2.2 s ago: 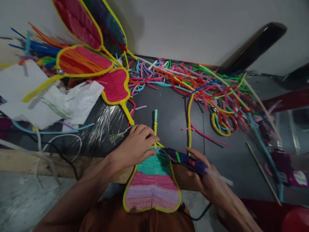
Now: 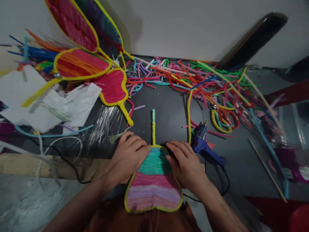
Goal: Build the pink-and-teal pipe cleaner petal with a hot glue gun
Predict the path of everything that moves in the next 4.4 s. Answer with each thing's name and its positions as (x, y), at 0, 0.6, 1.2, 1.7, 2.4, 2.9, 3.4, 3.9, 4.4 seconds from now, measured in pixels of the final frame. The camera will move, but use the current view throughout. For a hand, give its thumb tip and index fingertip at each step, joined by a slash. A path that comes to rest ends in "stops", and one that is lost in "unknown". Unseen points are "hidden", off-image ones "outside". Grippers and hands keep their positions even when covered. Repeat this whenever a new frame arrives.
blue hot glue gun: (205, 146) (205, 146) (205, 146) (205, 146) (205, 146) (201, 141) (218, 154) (173, 165) (173, 163)
left hand: (148, 149)/(151, 149) (146, 151)/(151, 149) (150, 157)/(151, 149) (146, 152)/(149, 148) (146, 152)/(149, 150) (145, 148)/(148, 151) (146, 148)/(148, 150) stops
right hand: (168, 155)/(163, 145) (160, 156)/(157, 147) (168, 160)/(163, 151) (155, 158)/(151, 148) (185, 152)/(184, 140) (206, 151)/(205, 135) (213, 166)/(208, 154) (178, 174)/(170, 157) (175, 169)/(168, 156)

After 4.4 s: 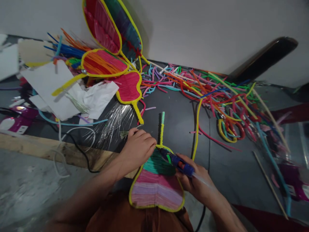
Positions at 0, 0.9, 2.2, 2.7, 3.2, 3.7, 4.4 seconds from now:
blue hot glue gun: (179, 164) (204, 158) (201, 153) (201, 153) (199, 150) (201, 153) (201, 153)
left hand: (154, 144)/(154, 147) (151, 146)/(153, 149) (149, 157)/(152, 150) stops
right hand: (181, 169)/(174, 156) (203, 165)/(201, 149) (169, 157)/(158, 153) (169, 156)/(158, 152) (207, 145)/(202, 138) (227, 132)/(227, 133) (151, 108)/(150, 110)

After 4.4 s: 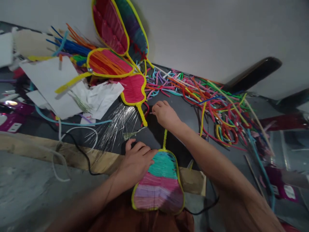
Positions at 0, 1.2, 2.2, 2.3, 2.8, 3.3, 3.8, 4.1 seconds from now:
right hand: (154, 111)/(153, 112) (164, 155)/(160, 154) (167, 155)/(163, 154) (169, 151)/(165, 152) (165, 146)/(165, 149) (171, 150)/(171, 154) (171, 155)/(171, 156) (172, 158)/(171, 159)

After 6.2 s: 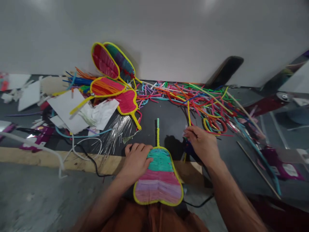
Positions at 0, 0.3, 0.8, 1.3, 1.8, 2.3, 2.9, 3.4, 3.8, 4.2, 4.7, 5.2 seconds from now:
pink-and-teal pipe cleaner petal: (158, 175) (159, 175) (159, 174) (160, 176) (162, 174) (158, 169) (156, 169) (156, 171) stops
blue hot glue gun: (190, 147) (193, 145) (205, 144) stops
left hand: (150, 157)/(153, 149) (149, 156)/(152, 150) (149, 155)/(153, 149) (150, 156)/(152, 149) (153, 156)/(160, 150) (155, 153)/(159, 143) (159, 147)/(157, 137) (158, 151)/(158, 151) (157, 151)/(159, 154) (158, 155)/(158, 154) (154, 151)/(150, 152) (153, 156)/(151, 157)
right hand: (188, 130)/(184, 129) (196, 148)/(198, 137) (193, 149)/(189, 140) (164, 143)/(160, 133) (169, 152)/(161, 140) (166, 148)/(163, 134) (164, 149)/(163, 130) (166, 152)/(168, 155) (166, 154)/(166, 156) (166, 154)/(166, 156) (173, 149)/(177, 154) (163, 158)/(162, 157)

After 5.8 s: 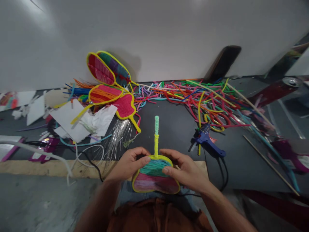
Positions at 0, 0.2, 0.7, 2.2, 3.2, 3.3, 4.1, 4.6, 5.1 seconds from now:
pink-and-teal pipe cleaner petal: (156, 175) (156, 174) (155, 173) (149, 134) (157, 150) (157, 150) (158, 151) (158, 153) (155, 146)
left hand: (151, 158)/(150, 161) (150, 156)/(148, 160) (149, 153)/(146, 156) (149, 150)/(151, 149) (154, 149)/(155, 148) (154, 150)/(157, 149) (160, 153)/(160, 151) (163, 156)/(160, 152) (149, 141)/(149, 143)
right hand: (162, 169)/(159, 152) (166, 168)/(163, 153) (171, 155)/(179, 157) (190, 166)/(188, 163) (162, 153)/(160, 146) (164, 152)/(161, 150) (172, 150)/(166, 150) (171, 151)/(165, 152) (163, 152)/(163, 134)

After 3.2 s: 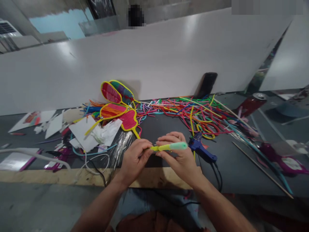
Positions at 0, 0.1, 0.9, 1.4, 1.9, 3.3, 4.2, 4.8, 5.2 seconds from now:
left hand: (151, 148)/(152, 148) (151, 149)/(154, 149) (156, 152)/(156, 150) (158, 153)/(156, 151) (148, 143)/(148, 146) (145, 142)/(145, 145) (152, 148)/(151, 144) (151, 149)/(151, 150) (161, 154)/(164, 156)
right hand: (157, 151)/(156, 146) (159, 150)/(156, 148) (165, 149)/(160, 149) (164, 150)/(160, 150) (158, 152)/(158, 137) (157, 150)/(156, 143) (161, 146)/(157, 145) (165, 152)/(162, 142) (168, 157)/(167, 157)

